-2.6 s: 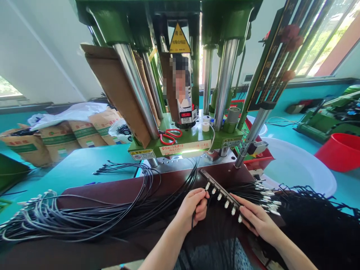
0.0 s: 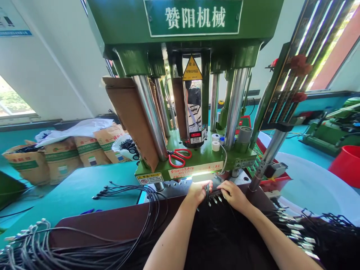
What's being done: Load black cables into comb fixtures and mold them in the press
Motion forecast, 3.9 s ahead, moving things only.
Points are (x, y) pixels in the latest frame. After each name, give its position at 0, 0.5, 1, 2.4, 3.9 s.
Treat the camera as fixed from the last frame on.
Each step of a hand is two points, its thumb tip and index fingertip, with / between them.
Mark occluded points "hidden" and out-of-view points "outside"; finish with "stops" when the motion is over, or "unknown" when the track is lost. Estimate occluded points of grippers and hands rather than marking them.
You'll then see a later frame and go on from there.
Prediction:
metal comb fixture: (215, 193) (216, 193) (215, 193) hidden (210, 197)
bunch of black cables with plugs: (217, 212) (218, 214) (217, 214) (224, 230) (224, 230)
bunch of black cables with plugs: (207, 191) (207, 191) (206, 190) (194, 186) (204, 185)
right hand: (223, 189)/(216, 190) (223, 189)/(217, 190) (223, 189)/(216, 187) (211, 190)/(205, 183) outside/(358, 238)

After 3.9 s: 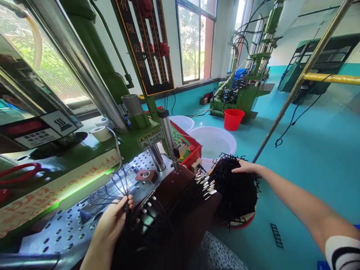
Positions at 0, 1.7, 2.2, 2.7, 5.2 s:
metal comb fixture: hidden (110, 188) (108, 221) (112, 220) (117, 216)
bunch of black cables with plugs: (156, 229) (156, 229) (156, 229) (156, 229) (133, 208)
bunch of black cables with plugs: (126, 202) (109, 222) outside outside hidden
left hand: (131, 198)/(130, 195) (121, 216)/(122, 217) unknown
right hand: (233, 171)/(231, 160) (131, 161)/(131, 167) (129, 186)/(133, 189) (144, 189)/(142, 190) (133, 173)/(132, 174)

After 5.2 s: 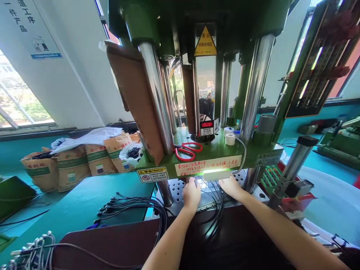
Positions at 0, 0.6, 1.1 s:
left hand: (196, 183)/(197, 180) (203, 178)/(200, 177) (199, 177)/(201, 178)
right hand: (221, 179)/(218, 178) (213, 177)/(213, 175) (212, 175)/(212, 175)

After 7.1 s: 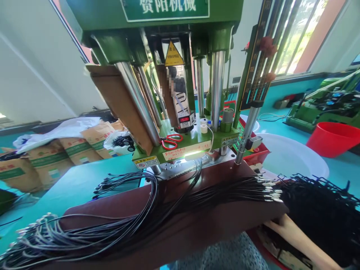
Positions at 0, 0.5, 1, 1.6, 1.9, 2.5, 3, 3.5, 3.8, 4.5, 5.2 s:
bunch of black cables with plugs: hidden hidden hidden (217, 180) (229, 182) (235, 177) (221, 165) (238, 167) (246, 166) (271, 190) (257, 235)
right hand: (266, 220)/(266, 212) (213, 168)/(207, 164) (225, 166)/(218, 165) (247, 206)/(238, 199) (254, 175)/(248, 164) (244, 177)/(242, 175) (244, 199)/(248, 218) (263, 154)/(252, 149) (267, 153)/(253, 152) (275, 167)/(266, 172) (237, 211)/(220, 202)

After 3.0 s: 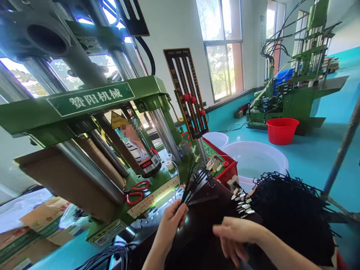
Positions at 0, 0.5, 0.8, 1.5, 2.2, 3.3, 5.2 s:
metal comb fixture: (202, 200) (202, 200) (202, 200) (202, 200) (202, 200) (208, 211) (206, 216)
bunch of black cables with plugs: (186, 199) (198, 195) (206, 191) (227, 208) (231, 269) hidden (212, 247)
left hand: (187, 202)/(185, 213) (196, 200)/(196, 209) (202, 198)/(204, 202) (226, 240)/(226, 245) (222, 235)/(230, 245) unknown
right hand: (212, 229)/(222, 251) (211, 176)/(204, 174) (214, 174)/(207, 175) (222, 185)/(217, 192) (205, 249)/(193, 244) (220, 217)/(214, 217) (218, 223)/(212, 216)

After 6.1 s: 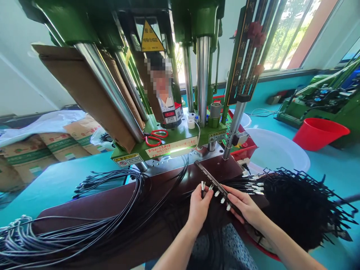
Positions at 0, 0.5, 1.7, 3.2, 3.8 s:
metal comb fixture: (214, 182) (213, 185) (210, 187) (208, 191) (210, 177)
bunch of black cables with plugs: (211, 205) (210, 209) (210, 213) (208, 213) (207, 197)
right hand: (227, 194)/(219, 185) (226, 197)/(218, 187) (225, 200)/(217, 189) (225, 203)/(216, 193) (228, 182)/(222, 179)

